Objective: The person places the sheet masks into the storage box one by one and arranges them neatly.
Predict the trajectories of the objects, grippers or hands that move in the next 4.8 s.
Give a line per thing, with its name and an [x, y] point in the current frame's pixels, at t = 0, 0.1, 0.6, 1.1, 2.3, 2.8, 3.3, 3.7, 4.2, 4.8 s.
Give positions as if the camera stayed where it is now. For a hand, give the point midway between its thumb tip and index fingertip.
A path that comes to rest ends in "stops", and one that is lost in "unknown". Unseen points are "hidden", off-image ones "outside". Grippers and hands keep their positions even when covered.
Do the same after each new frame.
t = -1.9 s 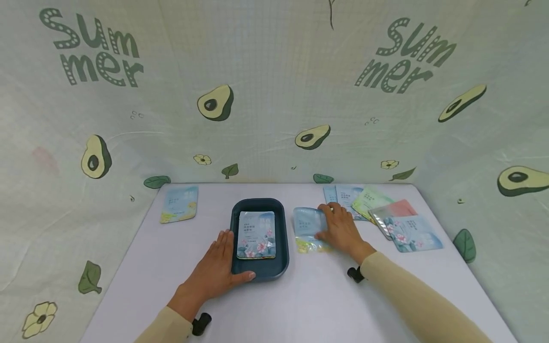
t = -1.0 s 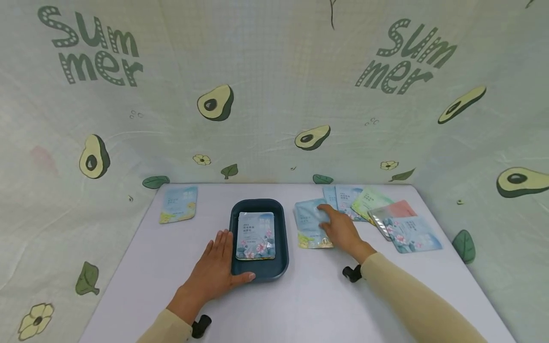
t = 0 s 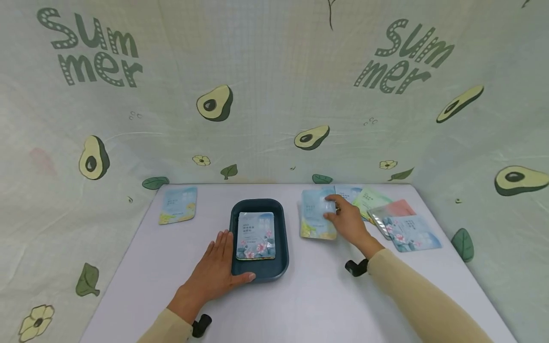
blue and yellow sheet mask: [318, 213] [319, 212] [310, 205] [280, 212] [253, 232] [253, 231] [254, 231] stops
right hand: [328, 209] [328, 207] [321, 200] [290, 205] [259, 224] [260, 223] [265, 217] [277, 212] [332, 214] [393, 231]

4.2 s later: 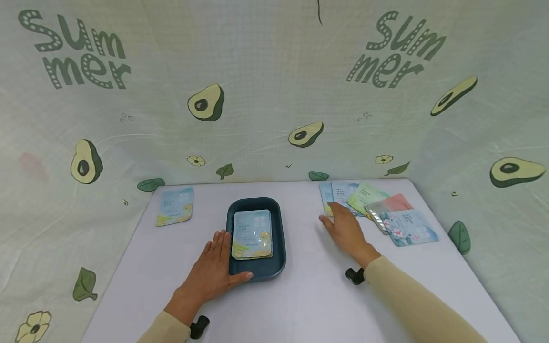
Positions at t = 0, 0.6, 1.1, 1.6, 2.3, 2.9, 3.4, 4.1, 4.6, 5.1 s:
blue floral sheet mask: [410, 227] [410, 226] [410, 226] [402, 223] [358, 221] [318, 236] [318, 236] [317, 233] stops
right hand: [328, 212] [390, 227] [398, 234] [389, 233] [351, 238] [323, 250] [325, 231] [324, 229] stops

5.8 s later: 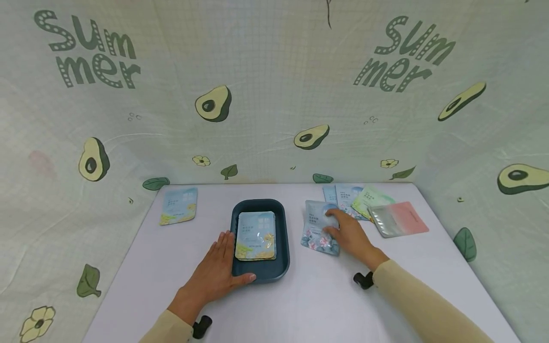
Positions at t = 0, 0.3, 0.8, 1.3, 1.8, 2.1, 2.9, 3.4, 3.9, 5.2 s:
blue floral sheet mask: [322, 228] [320, 225] [320, 224] [321, 217] [310, 205] [285, 214] [255, 230] [256, 233] stops
right hand: [328, 224] [331, 222] [332, 219] [334, 212] [323, 200] [296, 206] [262, 223] [264, 225] [266, 221] [375, 225]

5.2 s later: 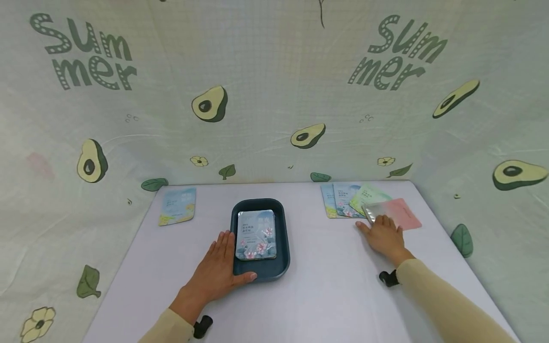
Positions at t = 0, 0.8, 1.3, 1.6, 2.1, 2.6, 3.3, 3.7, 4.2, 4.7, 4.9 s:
pink and silver sheet mask: [391, 215] [322, 232] [323, 233] [322, 232] [322, 232] [322, 234] [321, 234] [320, 226] [318, 223] [315, 220] [317, 217]
right hand: [373, 222] [329, 247] [330, 226] [329, 227] [329, 226] [328, 229] [326, 232] [328, 217] [330, 216] [328, 213] [330, 208]

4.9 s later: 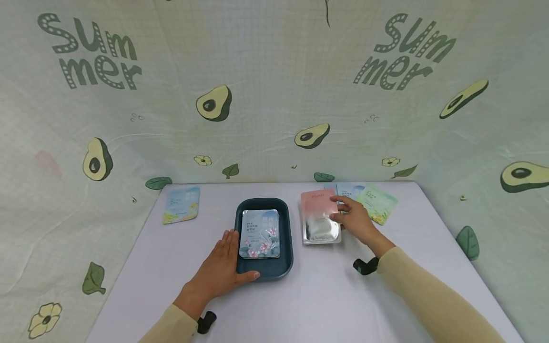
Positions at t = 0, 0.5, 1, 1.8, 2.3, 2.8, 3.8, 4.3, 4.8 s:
pink and silver sheet mask: [321, 217] [310, 204] [269, 220] [257, 232] [261, 236] stops
green sheet mask: [376, 205] [376, 205] [376, 205] [376, 205] [376, 205] [375, 203] [332, 223] stops
right hand: [334, 208] [326, 195] [282, 210] [268, 223] [306, 209] [370, 216] [342, 239] [340, 216] [340, 218]

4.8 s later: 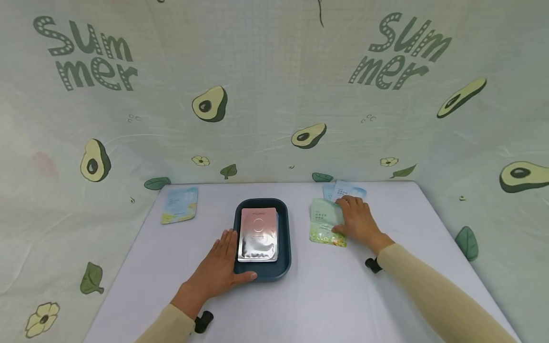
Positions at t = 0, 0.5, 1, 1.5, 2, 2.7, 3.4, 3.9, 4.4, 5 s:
green sheet mask: [329, 222] [327, 225] [326, 217] [318, 214] [309, 206] [258, 227] [255, 232] stops
blue floral sheet mask: [349, 194] [349, 194] [349, 194] [349, 194] [349, 194] [349, 194] [349, 194] [349, 194] [344, 201] [329, 220]
right hand: [338, 218] [338, 222] [335, 212] [331, 206] [322, 200] [268, 217] [267, 222] [310, 210] [338, 220] [330, 251]

